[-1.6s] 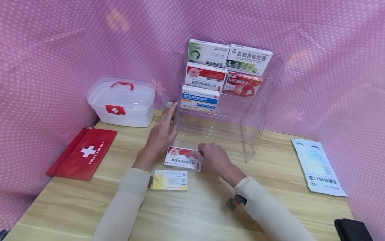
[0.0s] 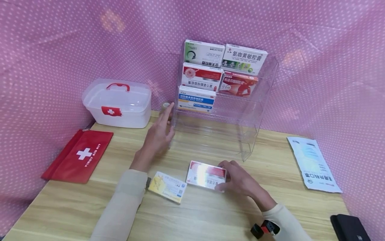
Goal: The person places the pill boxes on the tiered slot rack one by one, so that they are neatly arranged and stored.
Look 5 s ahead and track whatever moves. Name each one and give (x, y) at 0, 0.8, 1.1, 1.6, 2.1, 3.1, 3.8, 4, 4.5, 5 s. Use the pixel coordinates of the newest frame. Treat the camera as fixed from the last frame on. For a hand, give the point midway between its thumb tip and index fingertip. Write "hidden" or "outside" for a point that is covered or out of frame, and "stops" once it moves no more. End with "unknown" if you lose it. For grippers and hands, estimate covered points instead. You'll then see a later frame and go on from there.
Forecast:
red and white pill box: (207, 175) (240, 112) (240, 98) (235, 103) (232, 106) stops
yellow and white pill box: (167, 187) (167, 187) (167, 187) (167, 187) (167, 187) (167, 190) (174, 193) (178, 197) (200, 161) (226, 120)
right hand: (214, 178) (253, 113) (254, 96) (248, 98) (243, 101) (177, 181) (181, 195) (184, 196) (206, 158) (235, 121)

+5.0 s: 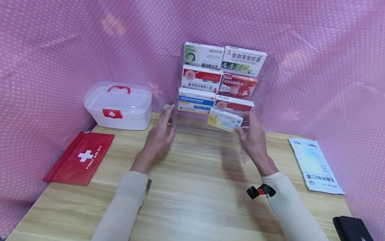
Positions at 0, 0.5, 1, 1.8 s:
yellow and white pill box: (225, 120) (211, 126) (194, 124) (191, 123)
right hand: (235, 122) (219, 126) (204, 122) (201, 122)

